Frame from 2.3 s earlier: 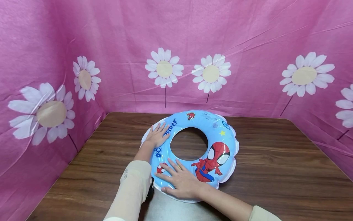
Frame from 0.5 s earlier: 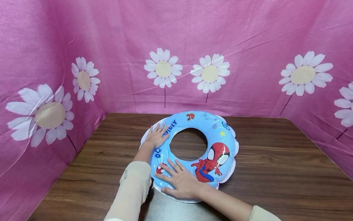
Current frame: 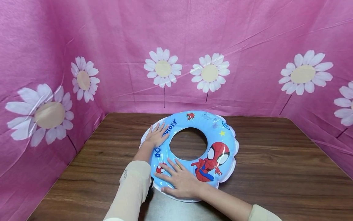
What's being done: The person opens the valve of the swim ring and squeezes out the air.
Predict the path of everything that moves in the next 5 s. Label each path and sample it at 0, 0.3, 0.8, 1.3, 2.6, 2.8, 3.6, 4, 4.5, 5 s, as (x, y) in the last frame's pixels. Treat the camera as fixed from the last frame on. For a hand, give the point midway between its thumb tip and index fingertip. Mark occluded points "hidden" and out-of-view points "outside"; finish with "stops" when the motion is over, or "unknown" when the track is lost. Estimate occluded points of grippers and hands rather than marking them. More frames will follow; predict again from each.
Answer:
blue Spider-Man swim ring: (189, 152) (189, 152) (189, 152) (189, 152) (186, 157) (187, 157) (186, 158) (186, 158) (187, 158) hidden

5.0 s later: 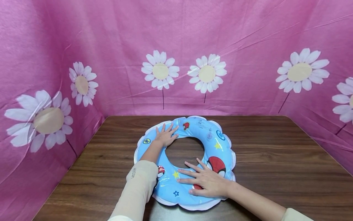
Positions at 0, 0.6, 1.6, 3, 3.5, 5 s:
blue Spider-Man swim ring: hidden hidden (185, 160) (188, 155) (186, 157) (193, 152)

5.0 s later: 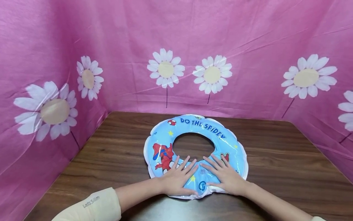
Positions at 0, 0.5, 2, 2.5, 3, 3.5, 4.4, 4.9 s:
blue Spider-Man swim ring: (195, 152) (195, 156) (195, 160) stops
left hand: (202, 181) (197, 184) (177, 133) unknown
right hand: (207, 176) (214, 175) (220, 139) (205, 134) (205, 135) (214, 141) stops

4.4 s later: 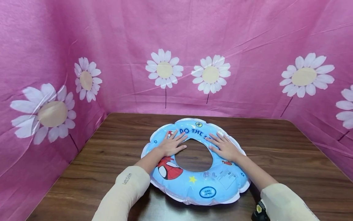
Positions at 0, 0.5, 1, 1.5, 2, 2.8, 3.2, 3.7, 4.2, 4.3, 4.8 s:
left hand: (191, 142) (189, 139) (185, 137) (178, 160) (179, 163) (193, 185) (195, 185) (196, 184) (188, 182) (186, 181) (165, 158)
right hand: (212, 144) (212, 143) (211, 135) (217, 155) (218, 157) (212, 179) (210, 181) (209, 179) (214, 167) (216, 161) (214, 169)

